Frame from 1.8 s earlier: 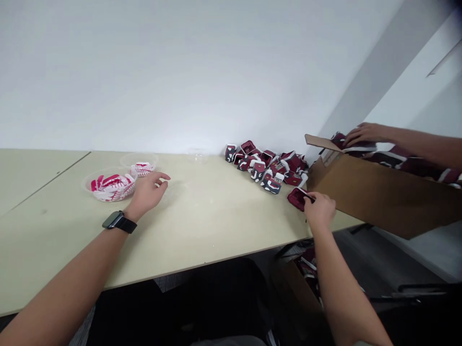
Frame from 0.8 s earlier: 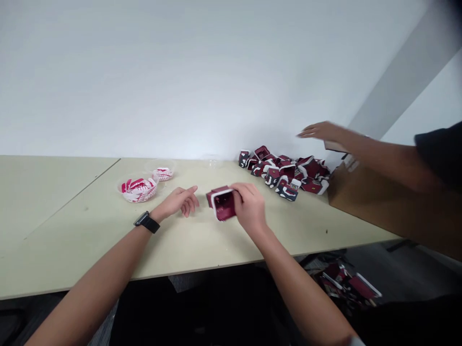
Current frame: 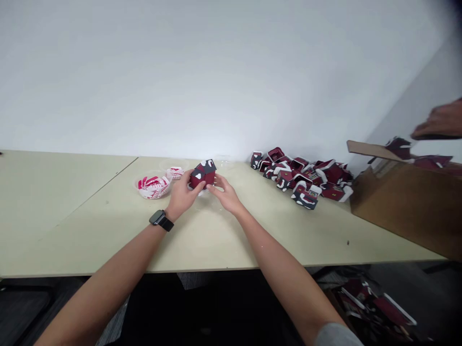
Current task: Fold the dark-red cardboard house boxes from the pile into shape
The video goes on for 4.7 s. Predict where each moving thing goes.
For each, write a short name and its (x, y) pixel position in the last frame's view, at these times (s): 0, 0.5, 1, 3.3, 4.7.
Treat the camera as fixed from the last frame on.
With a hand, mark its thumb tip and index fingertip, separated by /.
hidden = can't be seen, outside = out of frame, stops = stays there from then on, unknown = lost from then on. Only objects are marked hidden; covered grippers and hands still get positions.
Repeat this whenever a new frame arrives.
dark-red house box: (204, 175) (217, 182) (209, 185) (218, 182) (217, 181)
left hand: (204, 182)/(198, 171) (207, 186)/(208, 176) (202, 182)/(207, 182) unknown

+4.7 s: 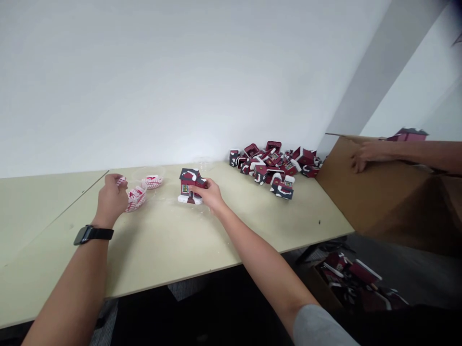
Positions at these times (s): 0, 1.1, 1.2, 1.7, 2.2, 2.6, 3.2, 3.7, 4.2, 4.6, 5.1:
dark-red house box: (192, 186) (190, 187) (191, 187) (193, 186) (187, 191) stops
red-and-white striped awning piece: (121, 181) (158, 182) (166, 184) (171, 188) (178, 189) (179, 192) (179, 191) (180, 190) stops
left hand: (125, 183)/(123, 176) (159, 185)/(159, 181) (170, 187)/(167, 182) (180, 191)/(176, 188) (177, 191)/(179, 189) (177, 192)/(180, 190) stops
right hand: (188, 186)/(196, 182) (187, 186)/(195, 183) (188, 185)/(195, 183) (188, 188)/(197, 181) (183, 193)/(191, 187) (182, 194)/(189, 188) (181, 194)/(189, 189) (181, 194)/(190, 189) (183, 192)/(192, 189) stops

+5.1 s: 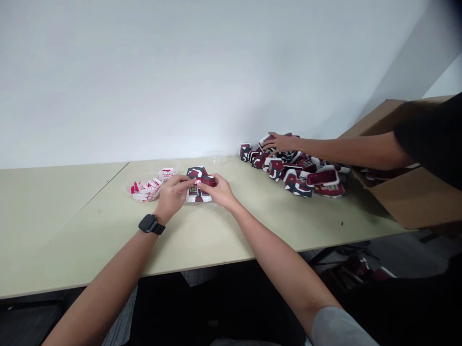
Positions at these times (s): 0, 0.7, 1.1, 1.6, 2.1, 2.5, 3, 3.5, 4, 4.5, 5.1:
red-and-white striped awning piece: (196, 182) (191, 180) (196, 182) (198, 188) (200, 191) (201, 190) (199, 190) (196, 184) stops
dark-red house box: hidden hidden (289, 192) (289, 192) (289, 192) (289, 192) (289, 192) (289, 189) (279, 190) stops
left hand: (189, 184)/(197, 181) (191, 179)/(191, 178) (196, 182)/(193, 178) (199, 188)/(196, 177) (203, 192)/(200, 180) (203, 191)/(200, 180) (202, 191)/(199, 179) (199, 186)/(193, 175) stops
right hand: (197, 184)/(204, 179) (221, 192)/(221, 184) (270, 219)/(268, 215) (203, 191)/(207, 173) (202, 192)/(204, 179) (202, 191)/(204, 178) (200, 191)/(203, 178) (272, 189)/(274, 176) (272, 194)/(285, 174) (272, 193)/(286, 176) (276, 193)/(297, 175)

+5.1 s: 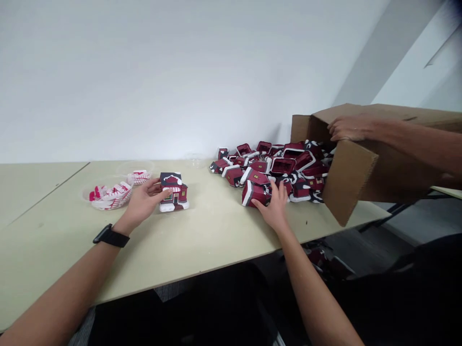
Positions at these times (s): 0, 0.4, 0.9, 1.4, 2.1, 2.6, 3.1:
dark-red house box: (256, 194) (267, 206) (247, 229) (247, 215) (252, 213) stops
dark-red house box: hidden hidden hidden (331, 201) (341, 212) (331, 209) hidden
right hand: (253, 197)/(272, 180) (278, 193)/(315, 182) (256, 213)/(259, 195) (249, 221)/(248, 203) (350, 211)/(398, 234) (337, 216)/(357, 223) unknown

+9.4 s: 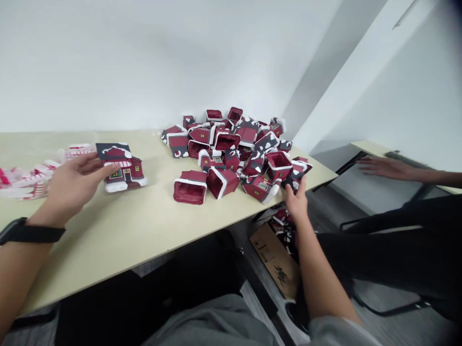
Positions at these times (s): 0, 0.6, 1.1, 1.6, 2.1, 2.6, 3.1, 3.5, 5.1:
dark-red house box: (121, 167) (120, 166) (120, 167) (118, 168) (120, 171) (121, 170) (126, 161) (124, 163) (113, 179)
right hand: (287, 185)/(303, 176) (302, 175)/(305, 171) (222, 169)/(224, 160) (113, 145)/(137, 125) (116, 166)/(131, 147) (113, 169)/(130, 149) (113, 167)/(131, 147) (112, 171)/(128, 150) (91, 157)/(112, 142)

